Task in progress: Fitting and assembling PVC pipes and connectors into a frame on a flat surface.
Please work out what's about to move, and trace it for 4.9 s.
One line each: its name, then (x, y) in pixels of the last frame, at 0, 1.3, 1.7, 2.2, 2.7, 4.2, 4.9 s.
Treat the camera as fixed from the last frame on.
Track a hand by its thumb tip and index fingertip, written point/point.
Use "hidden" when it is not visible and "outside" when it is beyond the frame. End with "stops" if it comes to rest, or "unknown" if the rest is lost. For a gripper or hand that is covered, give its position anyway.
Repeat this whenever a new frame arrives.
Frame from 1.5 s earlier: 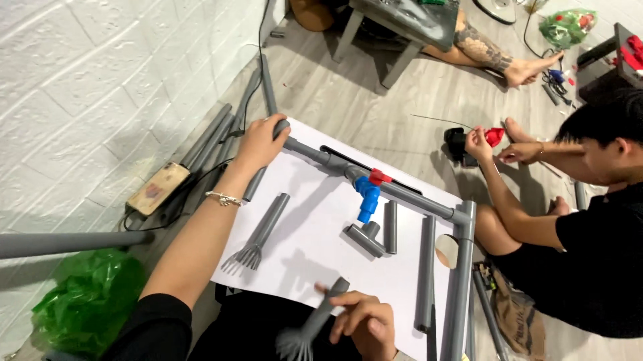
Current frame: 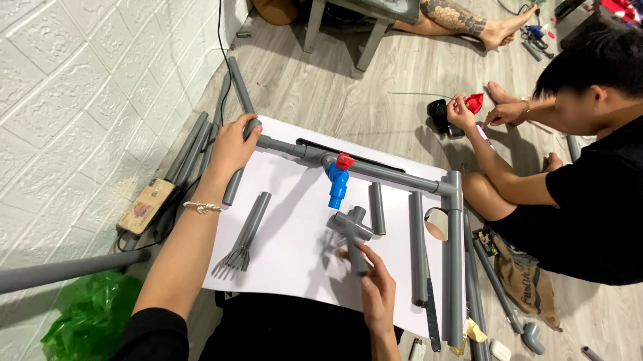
gray PVC pipe with round flared wire-like head: (355, 253) (371, 270) (373, 255) (352, 267) (384, 266) (351, 262) (351, 262)
right hand: (358, 280)/(355, 245) (427, 281)/(383, 254) (409, 279)/(385, 243) (425, 282)/(391, 293) (386, 282)/(396, 242) (387, 289)/(387, 286) (382, 268)/(386, 256)

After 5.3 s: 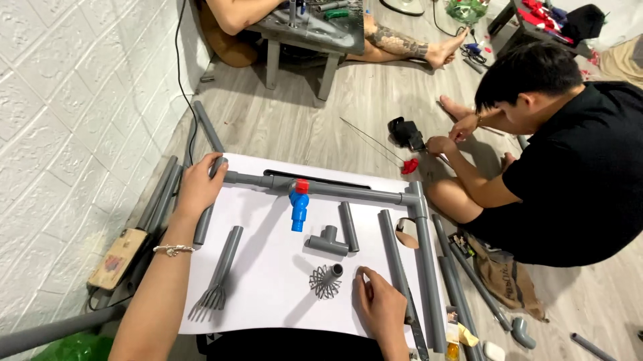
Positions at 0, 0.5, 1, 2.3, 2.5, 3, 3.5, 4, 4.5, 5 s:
long straight gray PVC pipe: (395, 263) (395, 263) (394, 270) (383, 269) stops
left hand: (224, 168)/(219, 159) (215, 166)/(219, 157) (214, 171)/(218, 162) (214, 167)/(218, 158) (211, 166)/(216, 159) (210, 169)/(214, 161) (212, 169)/(214, 160) (220, 167)/(218, 159) stops
right hand: (360, 281)/(361, 274) (425, 317)/(426, 310) (404, 309)/(420, 293) (435, 294)/(435, 299) (424, 269)/(421, 278) (394, 260)/(391, 290) (381, 274)/(385, 309) (420, 266)/(414, 301) (348, 264)/(349, 243) (341, 264)/(344, 240)

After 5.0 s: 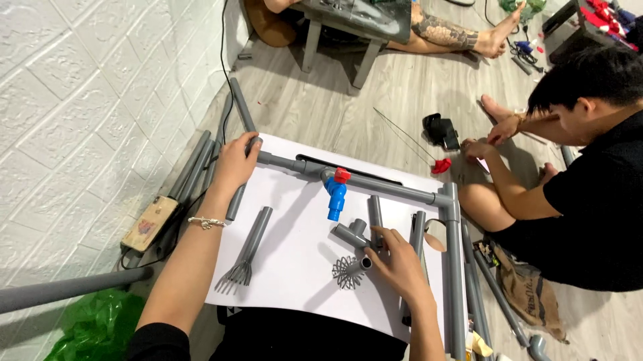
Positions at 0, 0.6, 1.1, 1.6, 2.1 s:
right hand: (368, 254)/(373, 231) (407, 217)/(438, 198) (428, 219)/(452, 205) (471, 223)/(525, 221) (475, 222)/(530, 222)

